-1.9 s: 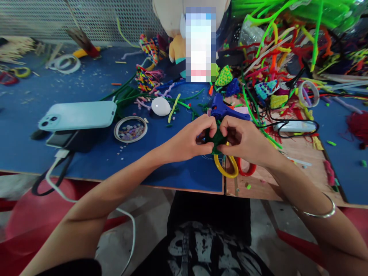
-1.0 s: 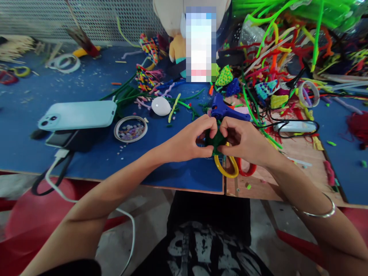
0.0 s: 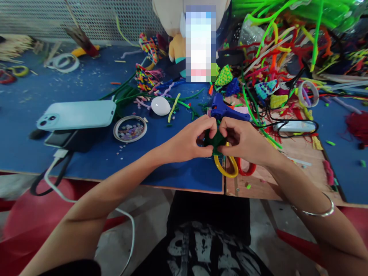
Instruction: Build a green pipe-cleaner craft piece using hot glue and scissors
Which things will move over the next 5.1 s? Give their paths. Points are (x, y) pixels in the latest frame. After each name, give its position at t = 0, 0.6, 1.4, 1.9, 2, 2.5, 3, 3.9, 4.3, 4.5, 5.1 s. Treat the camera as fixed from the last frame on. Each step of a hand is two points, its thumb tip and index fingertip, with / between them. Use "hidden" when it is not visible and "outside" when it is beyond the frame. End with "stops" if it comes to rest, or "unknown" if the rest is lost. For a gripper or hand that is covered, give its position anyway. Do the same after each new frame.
green woven pipe-cleaner piece: (217, 140) (216, 139) (217, 140) (217, 140) (217, 140) (217, 140) (217, 140) (216, 141) (214, 157) (210, 166) (206, 169)
left hand: (209, 146)/(208, 139) (208, 146)/(208, 139) (209, 146)/(208, 139) (210, 146)/(208, 139) (210, 146)/(208, 139) (209, 147)/(208, 140) (209, 146)/(208, 139) (208, 147)/(208, 141) (206, 164)/(204, 164) (202, 171)/(200, 174) (200, 174)/(196, 183)
right hand: (219, 148)/(227, 138) (219, 148)/(227, 137) (220, 148)/(226, 138) (220, 148)/(226, 138) (220, 148)/(226, 138) (220, 148)/(226, 138) (220, 149)/(226, 138) (221, 149)/(227, 140) (222, 166)/(227, 164) (219, 174)/(223, 176) (212, 176)/(216, 187)

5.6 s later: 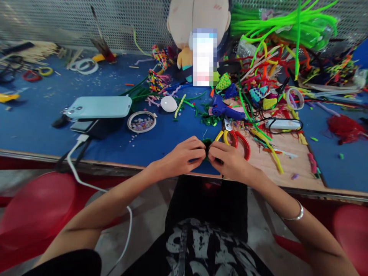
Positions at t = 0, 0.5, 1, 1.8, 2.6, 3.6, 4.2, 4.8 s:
green woven pipe-cleaner piece: (207, 150) (207, 149) (206, 148) (206, 148) (208, 150) (208, 153) (208, 152) (209, 142)
left hand: (204, 155)/(200, 162) (204, 156)/(203, 160) (203, 154)/(199, 160) (200, 153)/(200, 160) (201, 151)/(201, 156) (193, 154)/(203, 150) (199, 153)/(202, 149) (202, 145)/(206, 140)
right hand: (210, 155)/(214, 164) (212, 155)/(214, 164) (214, 155)/(211, 163) (214, 156)/(212, 156) (214, 157)/(212, 157) (214, 155)/(208, 150) (215, 153)/(208, 147) (216, 145)/(209, 137)

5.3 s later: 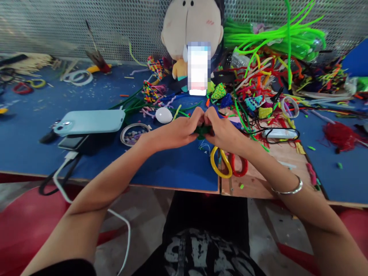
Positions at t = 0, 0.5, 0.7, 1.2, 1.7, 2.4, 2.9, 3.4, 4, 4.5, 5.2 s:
green woven pipe-cleaner piece: (204, 130) (199, 136) stops
left hand: (197, 134)/(201, 124) (193, 140)/(198, 134) (192, 140)/(197, 133) (192, 141)/(199, 130) (192, 140)/(198, 131) (192, 140)/(198, 130) (192, 140)/(199, 127) (192, 141)/(198, 124) stops
right hand: (208, 134)/(201, 123) (205, 140)/(197, 131) (206, 139)/(197, 130) (207, 139)/(195, 127) (207, 139)/(195, 127) (206, 140)/(194, 126) (207, 140)/(194, 125) stops

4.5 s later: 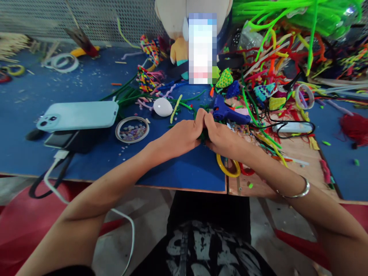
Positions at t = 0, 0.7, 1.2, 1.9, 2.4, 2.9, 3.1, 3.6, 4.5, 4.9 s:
green woven pipe-cleaner piece: (204, 134) (204, 134) (203, 134) (203, 132) (204, 127) (204, 130) (204, 131) (204, 132) (212, 131) (203, 103)
left hand: (197, 136)/(204, 120) (197, 136)/(204, 117) (193, 135)/(202, 127) (191, 134)/(204, 125) (198, 127)/(210, 113) (201, 127)/(208, 116) (201, 128)/(208, 118) (202, 129)/(207, 119) (213, 141)/(207, 133) (208, 105)/(206, 106)
right hand: (211, 136)/(197, 115) (211, 136)/(197, 117) (210, 136)/(197, 124) (213, 138)/(198, 124) (211, 128)/(213, 120) (210, 130)/(216, 120) (210, 130)/(217, 120) (210, 130)/(218, 119) (219, 120)/(222, 109) (225, 107)/(228, 96)

